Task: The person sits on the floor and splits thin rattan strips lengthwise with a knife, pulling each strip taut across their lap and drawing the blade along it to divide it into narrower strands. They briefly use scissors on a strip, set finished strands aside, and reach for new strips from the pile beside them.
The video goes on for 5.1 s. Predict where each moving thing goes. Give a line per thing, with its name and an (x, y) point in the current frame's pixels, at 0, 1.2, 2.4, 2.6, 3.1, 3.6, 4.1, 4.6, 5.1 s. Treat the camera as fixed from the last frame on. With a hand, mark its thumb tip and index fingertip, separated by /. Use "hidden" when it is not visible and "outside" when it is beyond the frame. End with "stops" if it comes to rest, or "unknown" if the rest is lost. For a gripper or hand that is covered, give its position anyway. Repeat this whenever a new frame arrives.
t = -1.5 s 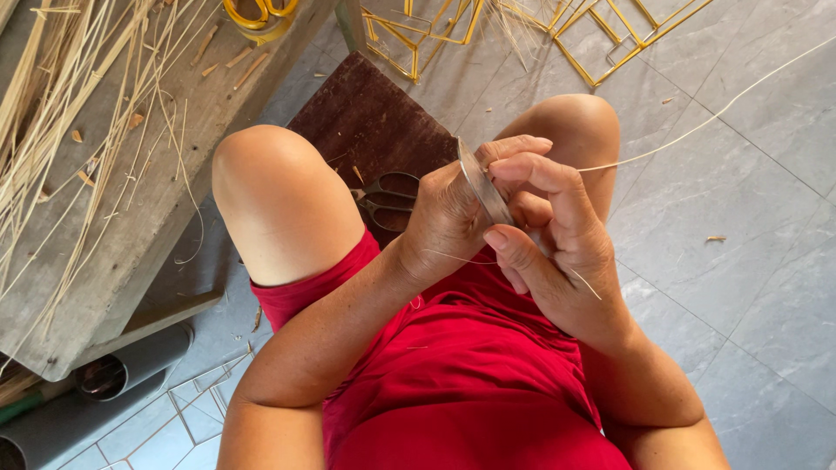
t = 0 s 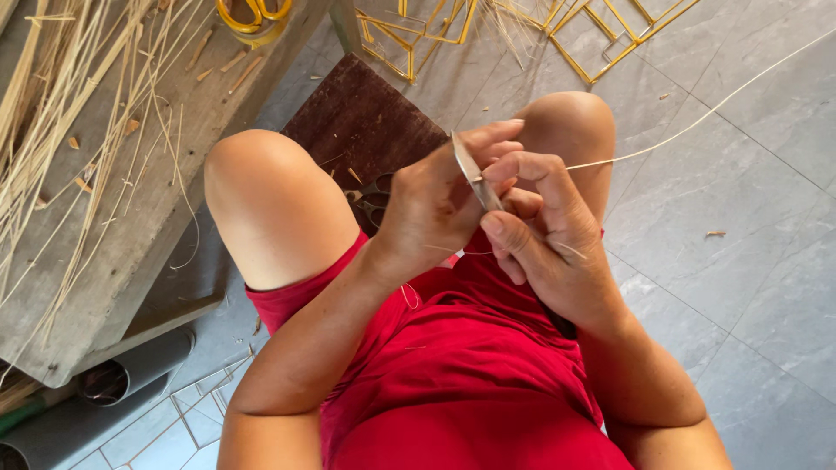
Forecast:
black-handled knife: (503, 225) (529, 218) (524, 227) (573, 225) (545, 227) (499, 227) (581, 205) (487, 230) (517, 227)
long thin rattan strip: (660, 144) (636, 151) (572, 166) (552, 183) (503, 190) (489, 181) (501, 201) (467, 196) (468, 214)
left hand: (499, 184)/(506, 134) (429, 188)/(427, 186) (390, 254)/(396, 246) (316, 292)/(326, 279) (290, 339)/(277, 297) (410, 252)/(416, 229) (290, 322)/(301, 307) (388, 278)/(392, 239) (359, 293)/(372, 277)
right hand: (488, 216)/(496, 177) (515, 211)/(535, 166) (510, 221)/(519, 191) (561, 198)/(572, 170) (533, 191)/(540, 168) (481, 211)/(484, 184) (568, 174)/(573, 157) (471, 214)/(473, 195) (503, 208)/(506, 183)

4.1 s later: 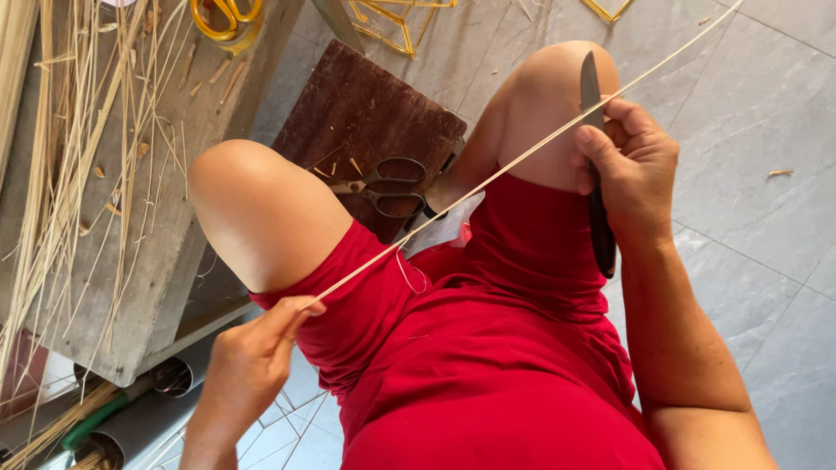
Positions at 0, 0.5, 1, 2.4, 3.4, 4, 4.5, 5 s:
black-handled knife: (596, 163) (494, 204) (527, 196) (627, 155) (603, 161) (527, 184) (622, 155) (558, 175)
long thin rattan strip: (503, 171) (465, 171) (471, 190) (488, 198) (472, 202) (438, 214) (430, 238) (417, 235)
left hand: (308, 317)/(317, 301) (393, 266)/(392, 226) (370, 283)/(380, 265) (355, 303)/(367, 285) (368, 293)/(380, 277) (423, 237)/(427, 224) (370, 289)/(377, 271) (415, 246)/(420, 234)
right hand: (578, 131)/(582, 110) (474, 189)/(475, 168) (510, 178)/(510, 150) (603, 119)/(607, 101) (586, 125)/(589, 107) (504, 170)/(500, 151) (602, 117)/(605, 105) (532, 149)/(531, 128)

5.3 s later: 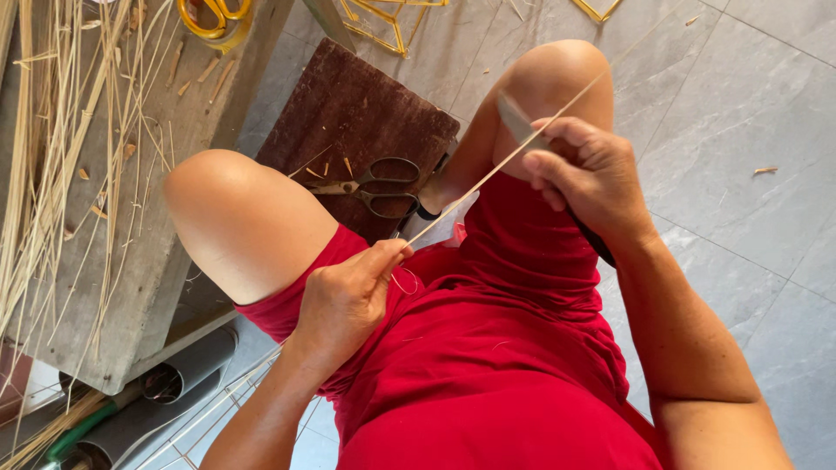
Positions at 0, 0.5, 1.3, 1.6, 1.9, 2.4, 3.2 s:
black-handled knife: (554, 176) (586, 175) (513, 190) (599, 137) (629, 128) (507, 184) (549, 179)
long thin rattan strip: (408, 244) (395, 234) (434, 216) (427, 216) (413, 208) (414, 206) (418, 193)
left hand: (390, 261)/(399, 246) (392, 241)/(409, 236) (441, 226)/(449, 205) (401, 256)/(397, 215) (380, 238)/(377, 233) (404, 215)/(404, 207) (417, 207)/(417, 200)
right hand: (542, 146)/(542, 129) (570, 133)/(551, 128) (485, 162)/(479, 165) (587, 90)/(581, 101) (630, 74)/(604, 68) (473, 164)/(468, 165) (522, 139)/(504, 156)

